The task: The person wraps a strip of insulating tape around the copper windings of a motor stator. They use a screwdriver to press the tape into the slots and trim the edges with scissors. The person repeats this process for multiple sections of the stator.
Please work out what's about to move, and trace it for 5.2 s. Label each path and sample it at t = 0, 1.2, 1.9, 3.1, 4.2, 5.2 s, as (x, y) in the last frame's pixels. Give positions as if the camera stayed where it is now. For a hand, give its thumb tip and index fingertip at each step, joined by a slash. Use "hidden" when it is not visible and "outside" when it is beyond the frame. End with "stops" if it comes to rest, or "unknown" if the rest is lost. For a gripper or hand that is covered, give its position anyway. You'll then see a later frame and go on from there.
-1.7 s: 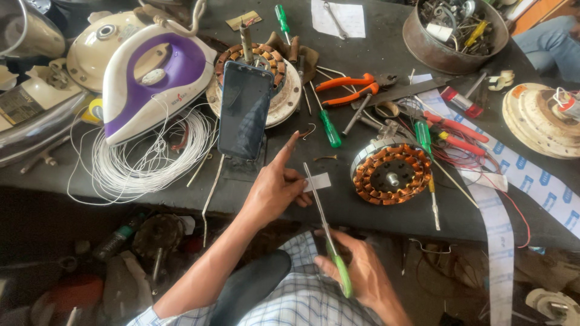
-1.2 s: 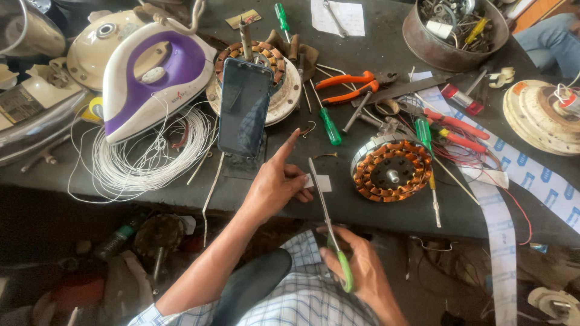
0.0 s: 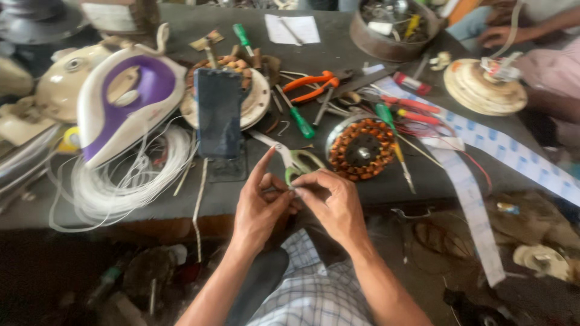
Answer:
folded white insulating tape strip: (293, 191) (320, 224) (331, 219) stops
left hand: (292, 195)/(273, 148) (316, 229)/(298, 169) (324, 224)/(301, 164) (335, 227)/(308, 170) (328, 229)/(315, 181) (333, 226)/(320, 182)
right hand: (300, 192)/(296, 183) (326, 231)/(330, 222) (334, 224)/(342, 209) (340, 229)/(348, 207) (336, 227)/(334, 217) (339, 229)/(340, 224)

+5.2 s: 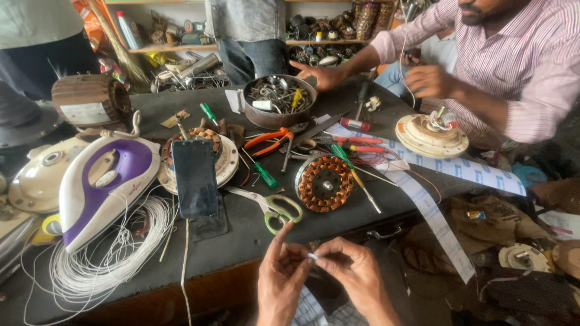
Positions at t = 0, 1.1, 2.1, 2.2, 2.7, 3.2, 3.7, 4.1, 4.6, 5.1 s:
green-handled scissors: (262, 200) (262, 200) (262, 200) (262, 200) (260, 203) (282, 214) (331, 247) (328, 248) (336, 253) (338, 254)
folded white insulating tape strip: (313, 256) (319, 262) (303, 257) (293, 252) (262, 244) (262, 230) (285, 229) (292, 234) (295, 239) (299, 242)
left hand: (312, 262)/(292, 224) (317, 267)/(285, 219) (303, 261)/(276, 222) (292, 256)/(268, 220) (264, 247)/(266, 233) (265, 232)/(260, 216) (286, 229)/(275, 207) (292, 233)/(278, 207) (297, 240)/(279, 211) (300, 243)/(274, 208)
right hand: (318, 264)/(318, 259) (324, 268)/(328, 256) (306, 267)/(308, 246) (300, 259)/(300, 240) (276, 226)/(271, 207) (306, 246)/(294, 211) (330, 293)/(338, 245) (333, 283)/(335, 239) (336, 291)/(341, 245) (345, 291)/(344, 247)

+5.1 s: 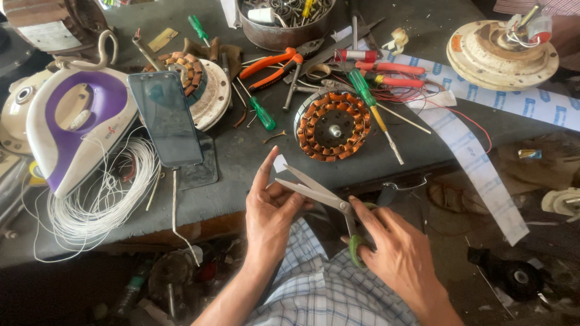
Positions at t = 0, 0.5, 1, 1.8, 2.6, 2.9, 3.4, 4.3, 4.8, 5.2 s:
green-handled scissors: (344, 206) (350, 211) (359, 215) (421, 129) (419, 109) stops
copper-wound motor stator: (333, 125) (333, 125) (333, 125) (333, 125) (333, 125) (335, 131) (348, 137) (349, 136) (352, 133) (356, 134)
folded white insulating tape strip: (301, 189) (306, 192) (311, 200) (316, 189) (343, 130) (354, 104) (372, 132) (363, 138) (360, 139) (368, 136)
left hand: (302, 191)/(274, 149) (308, 196)/(266, 149) (314, 200)/(269, 151) (312, 189)/(297, 149) (324, 147)/(287, 88) (335, 120)/(295, 64) (354, 148)/(324, 84) (351, 146)/(328, 82) (354, 146)/(330, 81) (361, 147)/(340, 79)
right hand: (351, 240)/(355, 196) (362, 242)/(358, 201) (381, 243)/(368, 205) (428, 157)/(432, 120) (369, 143)/(365, 130) (362, 106)/(366, 96) (379, 136)/(387, 129) (371, 143)/(378, 137) (367, 142)/(367, 137) (378, 146)/(378, 136)

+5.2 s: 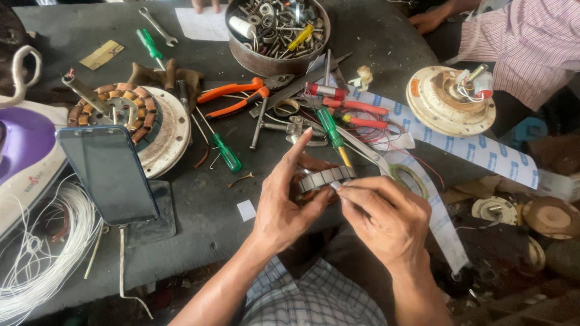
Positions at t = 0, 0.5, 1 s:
copper-wound motor stator: (323, 180) (328, 178) (336, 176)
folded white insulating tape strip: (335, 186) (344, 182) (354, 178)
left hand: (328, 194)/(308, 128) (336, 189)/(317, 123) (346, 186)/(328, 121)
right hand: (344, 195)/(345, 189) (354, 190)/(355, 183) (362, 187)/(364, 179)

